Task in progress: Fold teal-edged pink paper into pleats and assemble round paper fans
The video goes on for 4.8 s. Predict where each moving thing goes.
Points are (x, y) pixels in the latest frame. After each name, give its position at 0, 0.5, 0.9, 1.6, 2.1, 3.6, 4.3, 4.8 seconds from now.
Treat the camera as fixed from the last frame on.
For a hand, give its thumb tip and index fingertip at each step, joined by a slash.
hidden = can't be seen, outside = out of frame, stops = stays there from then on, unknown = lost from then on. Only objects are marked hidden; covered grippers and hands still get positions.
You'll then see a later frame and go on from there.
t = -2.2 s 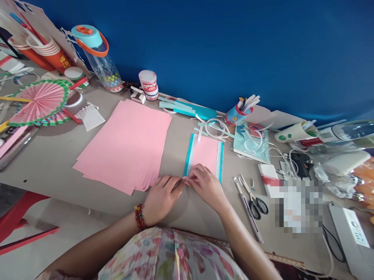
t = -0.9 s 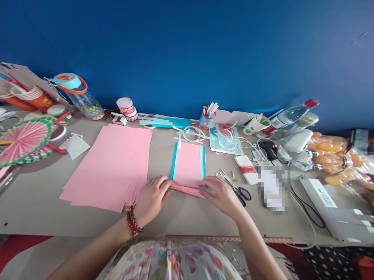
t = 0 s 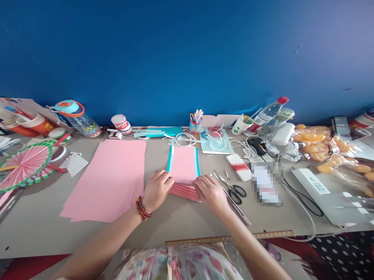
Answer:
pleated pink paper: (185, 191) (185, 187) (194, 189) (182, 148) (180, 154) stops
teal-edged pink paper sheet: (183, 163) (184, 161) (167, 189) (174, 183) (179, 184) stops
left hand: (172, 181)/(174, 183) (166, 174)/(170, 174) (142, 213)/(149, 213) (151, 213)/(158, 211) (161, 208)/(162, 212) (162, 206)/(161, 208) (162, 206)/(161, 202) (159, 207)/(166, 203)
right hand: (197, 184)/(193, 186) (202, 180)/(196, 181) (193, 208)/(189, 196) (193, 152)/(191, 144) (192, 209)/(191, 209) (199, 202)/(202, 205) stops

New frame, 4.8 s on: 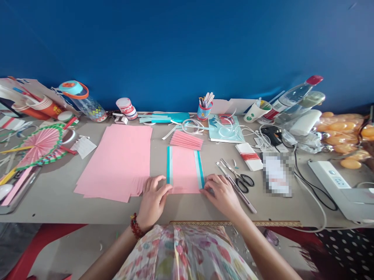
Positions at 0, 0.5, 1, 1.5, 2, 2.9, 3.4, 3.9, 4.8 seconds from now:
left hand: (165, 190)/(172, 188) (161, 193)/(176, 191) (166, 198)/(176, 197) (180, 213)/(183, 190) (176, 215)/(177, 191) (190, 228)/(193, 193) (190, 226)/(193, 193) (183, 224)/(186, 191) (149, 187)/(152, 183)
right hand: (203, 188)/(207, 191) (204, 188)/(208, 191) (203, 188)/(207, 191) (203, 188)/(208, 191) (204, 189)/(207, 190) (205, 188)/(207, 191) (198, 202)/(192, 191) (210, 205)/(205, 188) (184, 193)/(186, 193)

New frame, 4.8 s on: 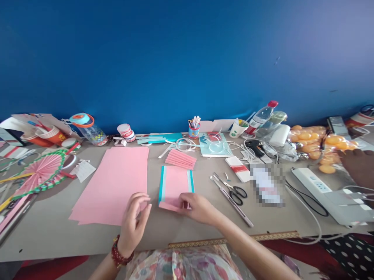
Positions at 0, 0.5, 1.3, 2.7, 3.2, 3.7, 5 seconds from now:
teal-edged pink paper sheet: (176, 188) (163, 160) (172, 173) (174, 177) stops
left hand: (146, 204)/(149, 200) (162, 182)/(169, 176) (170, 194)/(175, 189) (167, 198)/(167, 200) (166, 191)/(163, 195) (165, 190)/(161, 194) (163, 192)/(158, 195)
right hand: (180, 209)/(182, 209) (176, 185)/(174, 182) (187, 191)/(184, 193) (187, 197)/(187, 198) (180, 191)/(184, 193) stops

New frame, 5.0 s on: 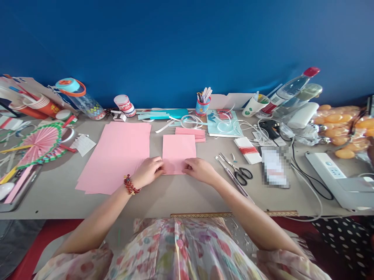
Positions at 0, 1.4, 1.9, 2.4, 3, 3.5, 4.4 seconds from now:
left hand: (166, 170)/(161, 172) (166, 170)/(161, 172) (167, 169)/(161, 172) (166, 169)/(161, 172) (166, 170)/(161, 172) (166, 170)/(165, 171) (175, 191)/(178, 173)
right hand: (186, 169)/(188, 171) (196, 170)/(197, 171) (197, 169)/(197, 172) (197, 169)/(197, 172) (197, 169)/(196, 172) (197, 168)/(197, 171) (200, 169)/(202, 172)

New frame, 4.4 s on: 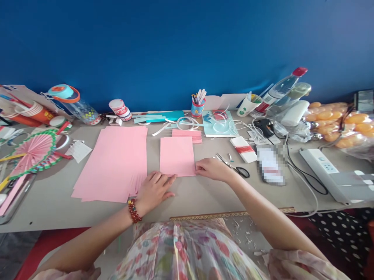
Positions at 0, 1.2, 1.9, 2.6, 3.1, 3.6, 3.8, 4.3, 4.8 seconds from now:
teal-edged pink paper sheet: (177, 156) (177, 157) (178, 156) (177, 157) (178, 156) (177, 159) (175, 158) (186, 163) (178, 166)
left hand: (173, 194)/(176, 175) (171, 194)/(171, 174) (183, 203)/(182, 173) (179, 204)/(176, 171) (170, 199)/(166, 172) (158, 178)/(162, 172) (156, 179)/(155, 177) (165, 175)/(172, 171) (171, 185)/(173, 186)
right hand: (198, 170)/(199, 173) (197, 186)/(191, 176) (195, 191)/(191, 175) (187, 197)/(187, 173) (187, 197)/(187, 172) (179, 178)/(178, 177) (177, 176)/(177, 177) (191, 177)/(195, 171) (195, 185)/(189, 183)

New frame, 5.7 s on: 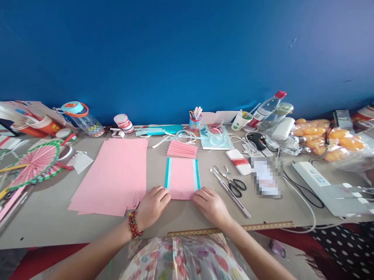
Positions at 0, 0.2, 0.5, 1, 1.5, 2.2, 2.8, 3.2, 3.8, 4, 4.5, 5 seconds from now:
left hand: (170, 199)/(171, 201) (168, 197)/(169, 199) (169, 192)/(169, 194) (169, 187)/(168, 192) (169, 183)/(168, 186) (168, 184)/(168, 189) (169, 186)/(169, 189) (168, 186)/(173, 187) stops
right hand: (195, 200)/(192, 200) (195, 198)/(193, 198) (195, 193)/(196, 196) (196, 188)/(198, 193) (196, 187)/(198, 191) (196, 188)/(199, 191) (196, 188)/(199, 191) (199, 191)/(200, 194) (199, 192)/(200, 193) (199, 192)/(200, 193) (198, 192)/(200, 194) (198, 192)/(196, 190)

